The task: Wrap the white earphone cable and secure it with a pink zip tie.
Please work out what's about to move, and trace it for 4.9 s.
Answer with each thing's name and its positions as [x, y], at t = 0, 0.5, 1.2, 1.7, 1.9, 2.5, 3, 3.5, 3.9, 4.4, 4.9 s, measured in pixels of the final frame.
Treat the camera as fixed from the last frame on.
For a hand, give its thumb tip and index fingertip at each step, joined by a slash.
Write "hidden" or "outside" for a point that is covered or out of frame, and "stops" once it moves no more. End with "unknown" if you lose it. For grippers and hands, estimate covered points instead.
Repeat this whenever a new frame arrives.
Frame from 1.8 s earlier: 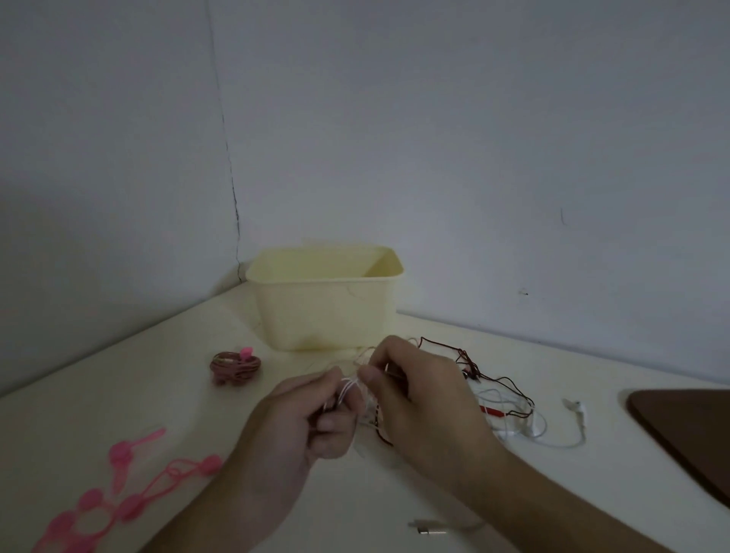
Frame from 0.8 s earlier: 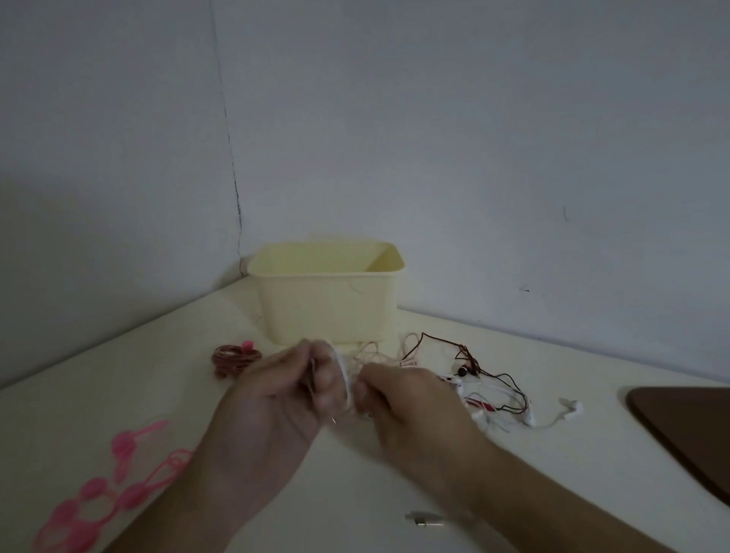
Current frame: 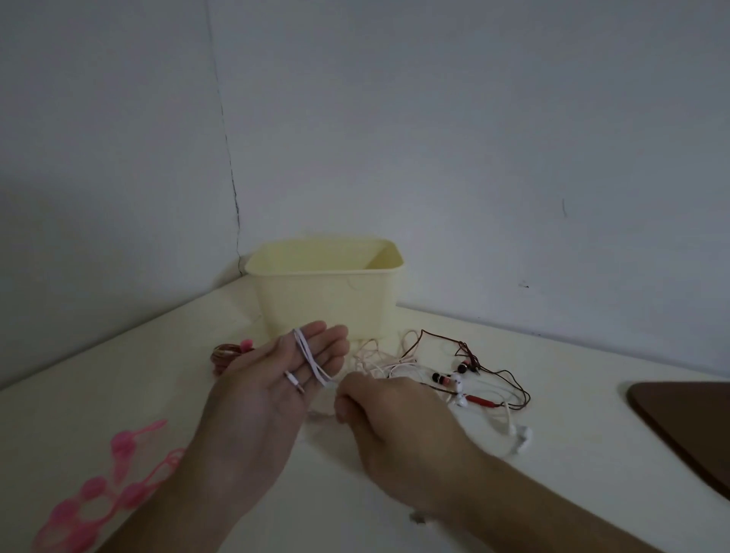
white earphones: [311, 359] [351, 398] [312, 379] [298, 373] [339, 389] [352, 385] [337, 398] [364, 411] [341, 379] [307, 347] [312, 337]
left hand: [303, 337]/[333, 331] [360, 382]/[362, 420] [297, 345]/[273, 381] [279, 338]/[253, 375] [340, 351]/[304, 389] [339, 350]/[339, 379] [343, 359]/[361, 384] [361, 386]/[395, 401] [344, 355]/[368, 357] [295, 333]/[315, 324] [290, 328]/[301, 321]
right hand: [342, 401]/[343, 412] [362, 372]/[376, 372] [400, 350]/[399, 360] [434, 314]/[439, 347] [410, 367]/[381, 333] [371, 363]/[372, 395] [340, 405]/[337, 415] [377, 360]/[373, 368] [365, 358]/[370, 394] [392, 363]/[393, 379] [423, 367]/[422, 383]

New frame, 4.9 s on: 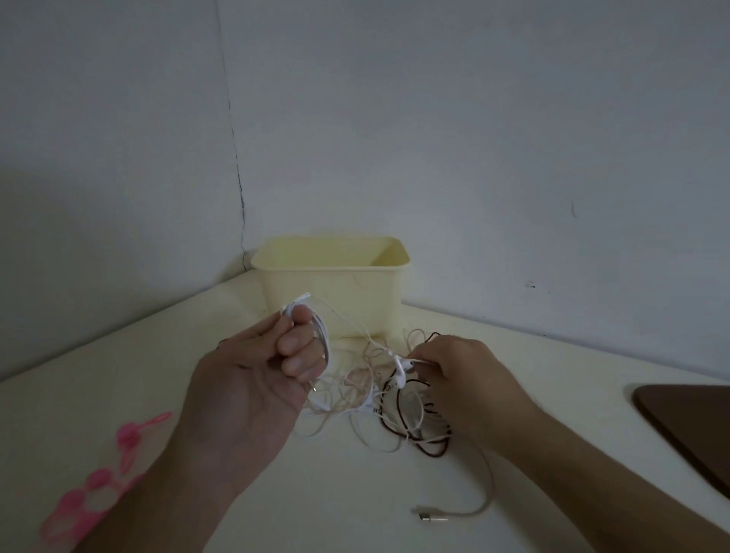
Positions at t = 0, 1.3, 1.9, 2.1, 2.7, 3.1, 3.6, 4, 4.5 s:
white earphones: [319, 333] [311, 357] [347, 374] [350, 376] [330, 357] [327, 352] [341, 352] [356, 397] [366, 411]
left hand: [299, 323]/[309, 317] [278, 337]/[278, 358] [328, 361]/[322, 383] [328, 357]/[326, 385] [324, 335]/[352, 327] [323, 339]/[349, 325] [347, 362]/[375, 361] [363, 375]/[376, 386] [365, 388]/[388, 401]
right hand: [428, 365]/[428, 381] [413, 390]/[412, 407] [358, 384]/[332, 340] [384, 345]/[377, 373] [345, 413]/[342, 422] [325, 420]/[328, 418] [343, 405]/[341, 412] [368, 410]/[359, 387] [376, 416]/[338, 371]

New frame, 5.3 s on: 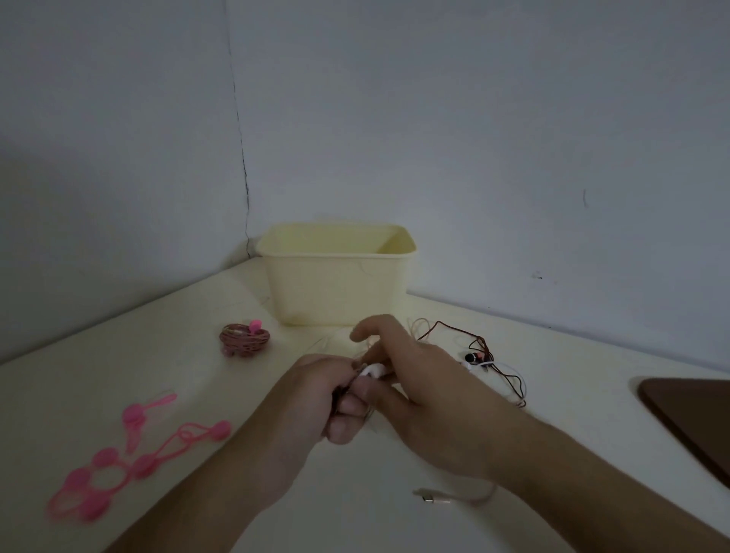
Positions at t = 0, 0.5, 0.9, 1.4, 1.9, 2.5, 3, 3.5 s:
white earphones: [368, 376] [351, 404] [349, 406] [345, 397] [365, 385] [364, 387] [363, 383] [367, 379]
left hand: [355, 384]/[370, 388] [364, 376]/[379, 392] [364, 373]/[395, 396] [359, 359]/[374, 391] [353, 367]/[359, 402] [346, 362]/[349, 380] [355, 357]/[364, 364] [361, 353]/[377, 350]
right hand: [358, 378]/[348, 345] [366, 375]/[367, 383] [368, 361]/[370, 373] [369, 367]/[372, 375] [356, 393]/[358, 385] [360, 386]/[362, 384] [377, 363]/[386, 373] [380, 357]/[389, 367]

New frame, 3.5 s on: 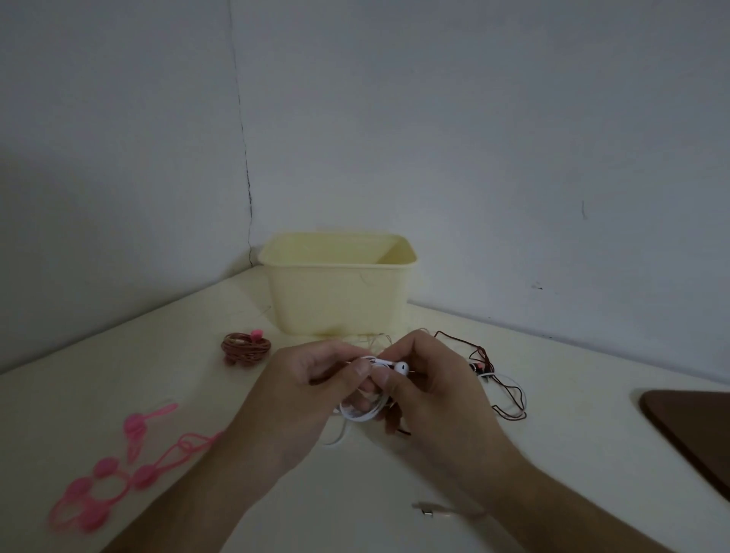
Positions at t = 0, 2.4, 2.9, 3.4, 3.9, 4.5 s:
white earphones: [367, 390] hidden [363, 397] [363, 395] [361, 399] [364, 408]
pink cable tie: [203, 441] [139, 370] [341, 347] [364, 351] [350, 371] [354, 374]
right hand: [380, 368]/[389, 378] [218, 378]/[224, 371] [374, 354]/[372, 354] [390, 335]/[393, 355] [356, 360]/[366, 374] [359, 362]/[366, 359]

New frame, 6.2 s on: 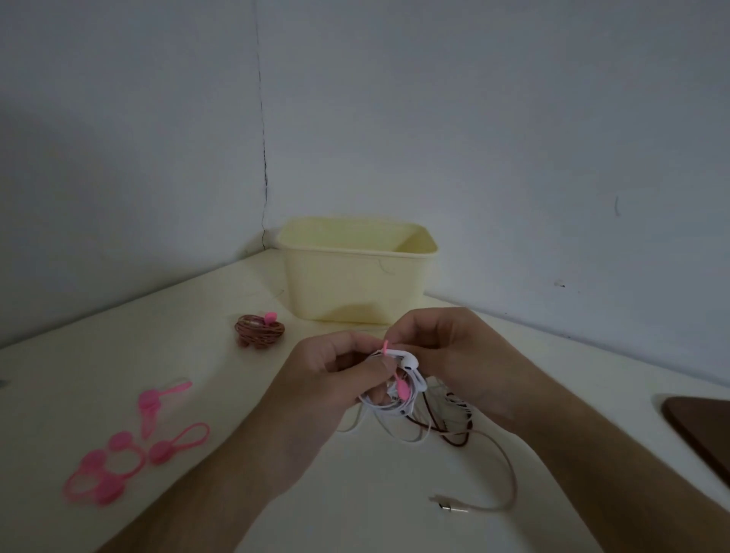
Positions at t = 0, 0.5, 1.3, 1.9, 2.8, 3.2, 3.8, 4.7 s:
white earphones: [392, 384] [377, 376] [375, 374] [375, 375] [382, 383] [384, 385] [388, 391] [382, 399]
pink cable tie: [396, 368] [377, 354] [380, 357] [380, 359] [384, 363] [383, 362] [387, 366] [385, 370]
left hand: [388, 363]/[399, 359] [386, 355]/[387, 351] [384, 354]/[390, 351] [381, 351]/[389, 354] [371, 376]/[392, 360] [368, 374]/[396, 361] [379, 382]/[403, 367] [366, 394]/[398, 373]
right hand: [394, 355]/[390, 356] [383, 358]/[375, 352] [390, 360]/[373, 353] [384, 367]/[376, 356] [378, 380]/[381, 365] [382, 390]/[380, 367] [380, 398]/[376, 372] [368, 400]/[367, 361]

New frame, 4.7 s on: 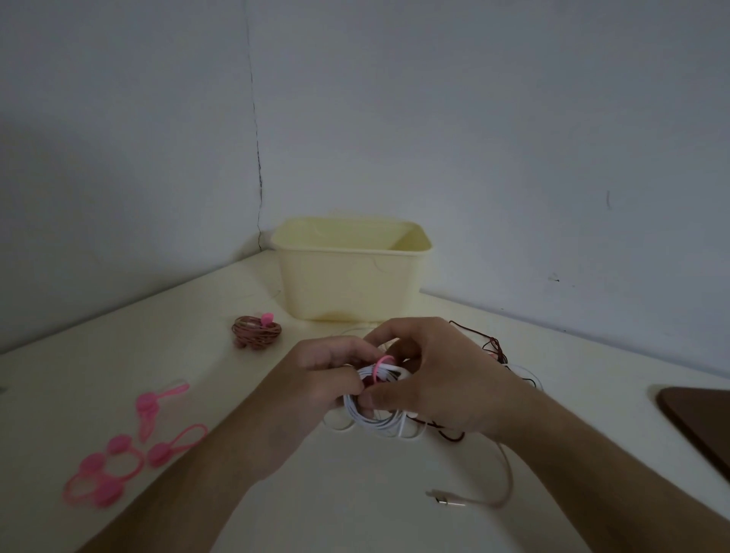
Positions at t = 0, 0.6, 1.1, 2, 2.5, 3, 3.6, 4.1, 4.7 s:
white earphones: [378, 397] [376, 393] [383, 389] [390, 381] [388, 379] [388, 379] [375, 369] stops
pink cable tie: [380, 367] [380, 363] [383, 362] [381, 356] [382, 353] [380, 356] [371, 350] [370, 351] [373, 357]
left hand: [362, 392]/[394, 371] [360, 388]/[393, 366] [367, 385]/[396, 359] [371, 371]/[390, 355] [371, 364]/[389, 353] [378, 360]/[389, 351] [358, 357]/[373, 340] [357, 358]/[370, 339] [356, 358]/[372, 344]
right hand: [364, 398]/[363, 359] [367, 395]/[360, 358] [368, 391]/[359, 358] [379, 391]/[365, 356] [370, 384]/[369, 363] [370, 366]/[364, 353] [390, 368]/[369, 344] [376, 374]/[368, 348] [381, 381]/[369, 358]

